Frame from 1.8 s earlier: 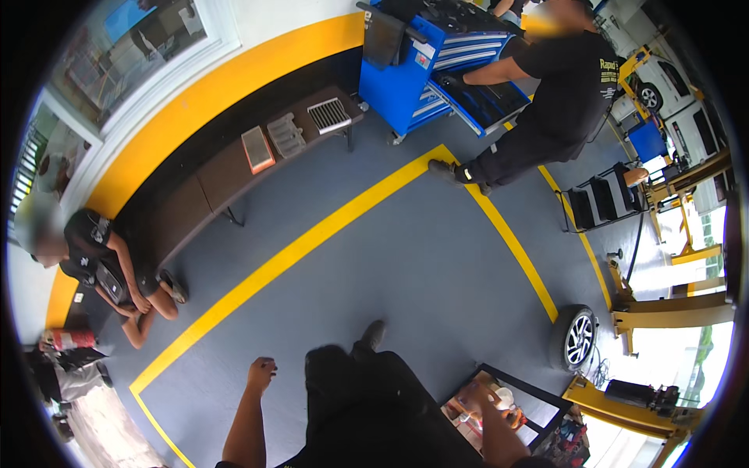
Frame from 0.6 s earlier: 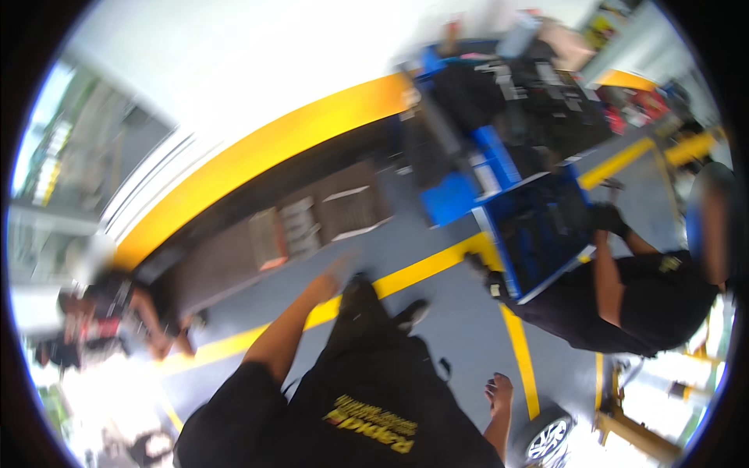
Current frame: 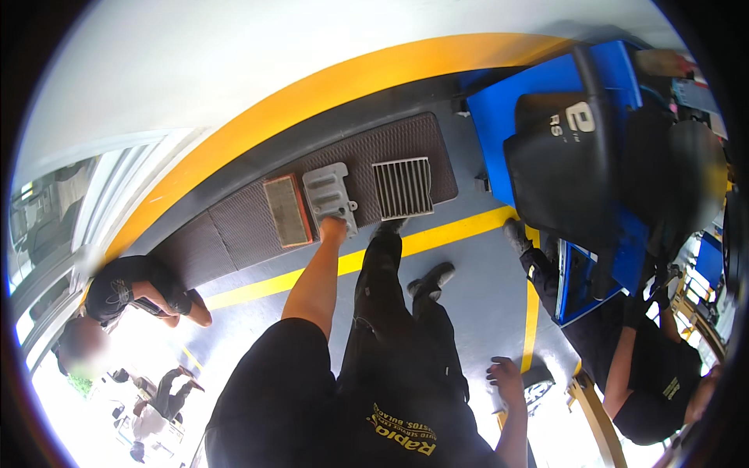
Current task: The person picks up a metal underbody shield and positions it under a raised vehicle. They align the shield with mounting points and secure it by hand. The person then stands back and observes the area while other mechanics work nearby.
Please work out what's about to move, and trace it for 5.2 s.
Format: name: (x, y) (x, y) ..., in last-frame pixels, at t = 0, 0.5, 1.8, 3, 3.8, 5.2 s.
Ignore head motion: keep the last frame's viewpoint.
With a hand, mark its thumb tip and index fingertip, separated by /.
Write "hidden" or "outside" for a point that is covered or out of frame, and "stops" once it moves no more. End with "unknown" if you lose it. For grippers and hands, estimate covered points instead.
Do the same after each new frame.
gray ribbed underbody shield: (329, 197) (328, 197) (332, 213) outside outside outside
left hand: (346, 220)/(340, 224) (340, 212)/(332, 213) (331, 205)/(334, 202) outside outside outside
right hand: (494, 367)/(494, 361) (494, 390)/(494, 386) (433, 405)/(432, 400) outside outside outside

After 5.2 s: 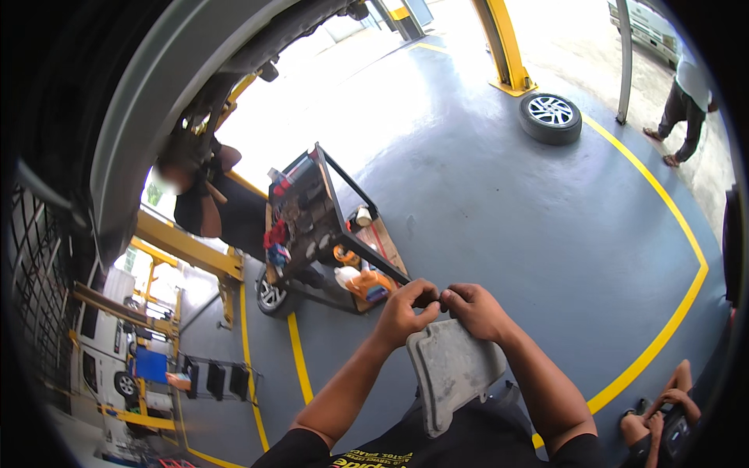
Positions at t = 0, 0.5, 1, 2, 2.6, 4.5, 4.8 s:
gray ribbed underbody shield: (454, 369) (453, 270) (464, 221) (397, 199) (382, 192) (354, 100) (353, 99)
small black fastener clips: (440, 298) (438, 209) (439, 169) (375, 149) hidden hidden hidden
left hand: (436, 305)/(434, 298) (435, 213)/(434, 204) (439, 175)/(434, 165) (380, 152)/(375, 144) (376, 147)/(366, 138) (336, 134)/(339, 124) (334, 132)/(336, 121)
right hand: (445, 292)/(444, 301) (443, 203)/(443, 217) (447, 165)/(442, 177) (379, 141)/(382, 153) (371, 135)/(374, 146) (376, 94)/(378, 91) (401, 57)/(394, 63)

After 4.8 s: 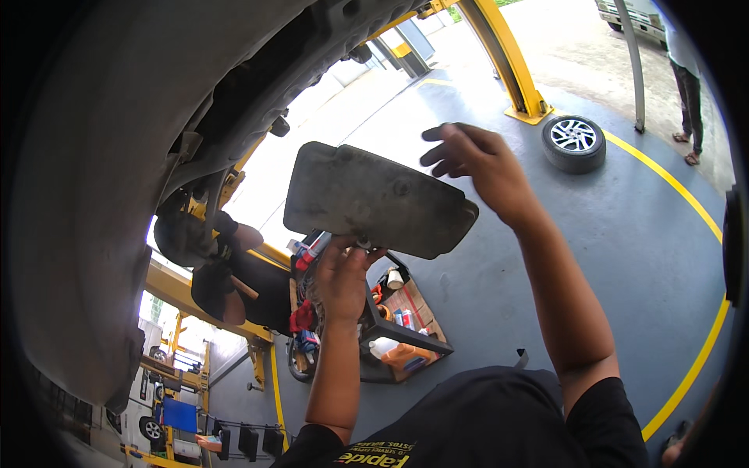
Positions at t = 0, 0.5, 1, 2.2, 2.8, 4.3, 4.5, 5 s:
gray ribbed underbody shield: (377, 201) (348, 206) (356, 219) (253, 123) (253, 115) (313, 153) (337, 148) (333, 154)
left hand: (357, 253)/(357, 235) (346, 251)/(340, 243) (356, 280)/(342, 264) (229, 201)/(211, 178) (226, 198)/(212, 174) (292, 211)/(281, 197) (300, 201)/(289, 187) (296, 189)/(286, 183)
right hand: (440, 138)/(428, 143) (437, 228)/(437, 201) (384, 216)/(408, 169) outside/(298, 25) (342, 19)/(349, 16) (393, 172)/(396, 143) (391, 162)/(393, 126) (394, 151)/(394, 142)

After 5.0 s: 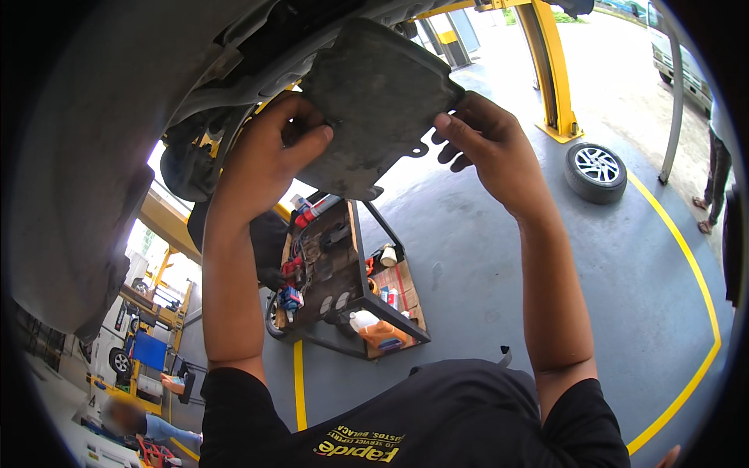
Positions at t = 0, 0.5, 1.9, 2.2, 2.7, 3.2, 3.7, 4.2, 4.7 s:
gray ribbed underbody shield: (372, 108) (386, 128) (406, 123) (328, 106) (366, 68) (312, 42) (322, 24) (327, 30) (333, 27)
left hand: (325, 135)/(315, 127) (325, 148)/(318, 138) (464, 155)/(370, 134) (446, 84)/(365, 77) (383, 60)/(322, 71) (354, 43)/(293, 73) (310, 57)/(282, 83) (315, 61)/(255, 94) (275, 76)/(249, 96)
right hand: (437, 120)/(436, 113) (445, 137)/(440, 128) (446, 135)/(436, 115) (337, 136)/(319, 123) (436, 65)/(406, 38) (451, 17)/outside outside outside outside

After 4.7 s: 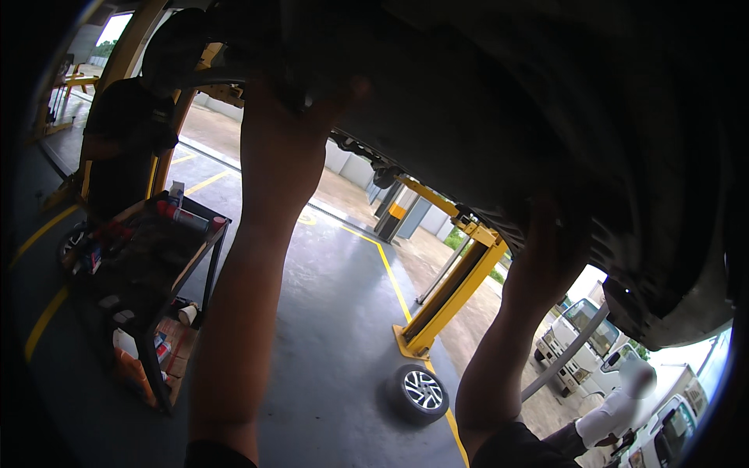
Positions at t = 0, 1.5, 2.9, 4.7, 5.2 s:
gray ribbed underbody shield: (451, 129) (435, 110) (372, 190) (406, 125) (418, 86)
left hand: (362, 84)/(317, 62) (352, 76)/(303, 51) (410, 320)/(406, 298) unknown
right hand: (533, 202)/(533, 189) (527, 188)/(554, 177) (406, 305)/(434, 241) (550, 181)/(549, 155) (540, 194)/(561, 180)

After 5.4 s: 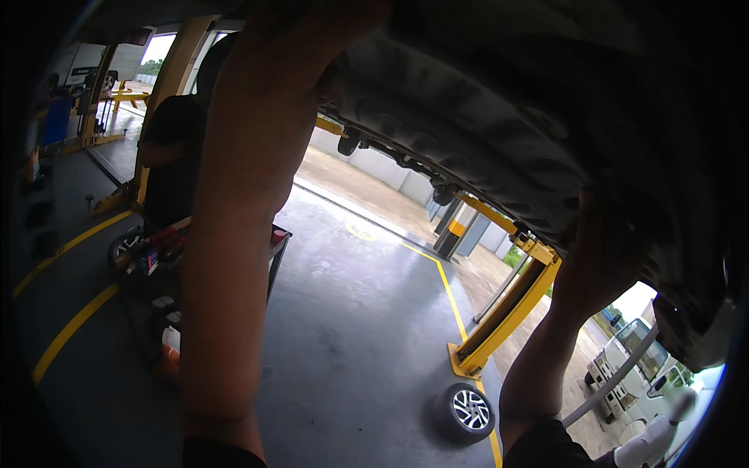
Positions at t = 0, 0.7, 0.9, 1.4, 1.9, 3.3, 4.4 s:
gray ribbed underbody shield: (468, 123) (470, 144) (475, 126) (481, 129) (472, 128) (474, 141) (511, 129)
left hand: outside/(357, 0) (353, 52)/(356, 28) (367, 1)/(360, 23) outside/(360, 4) (399, 40)/(354, 17) (368, 69)/(343, 50) (395, 11)/(380, 0)
right hand: (576, 204)/(594, 187) (587, 204)/(590, 187) (592, 195)/(600, 171) (592, 186)/(600, 164) (593, 183)/(605, 168) (597, 215)/(612, 195) (613, 207)/(625, 178)

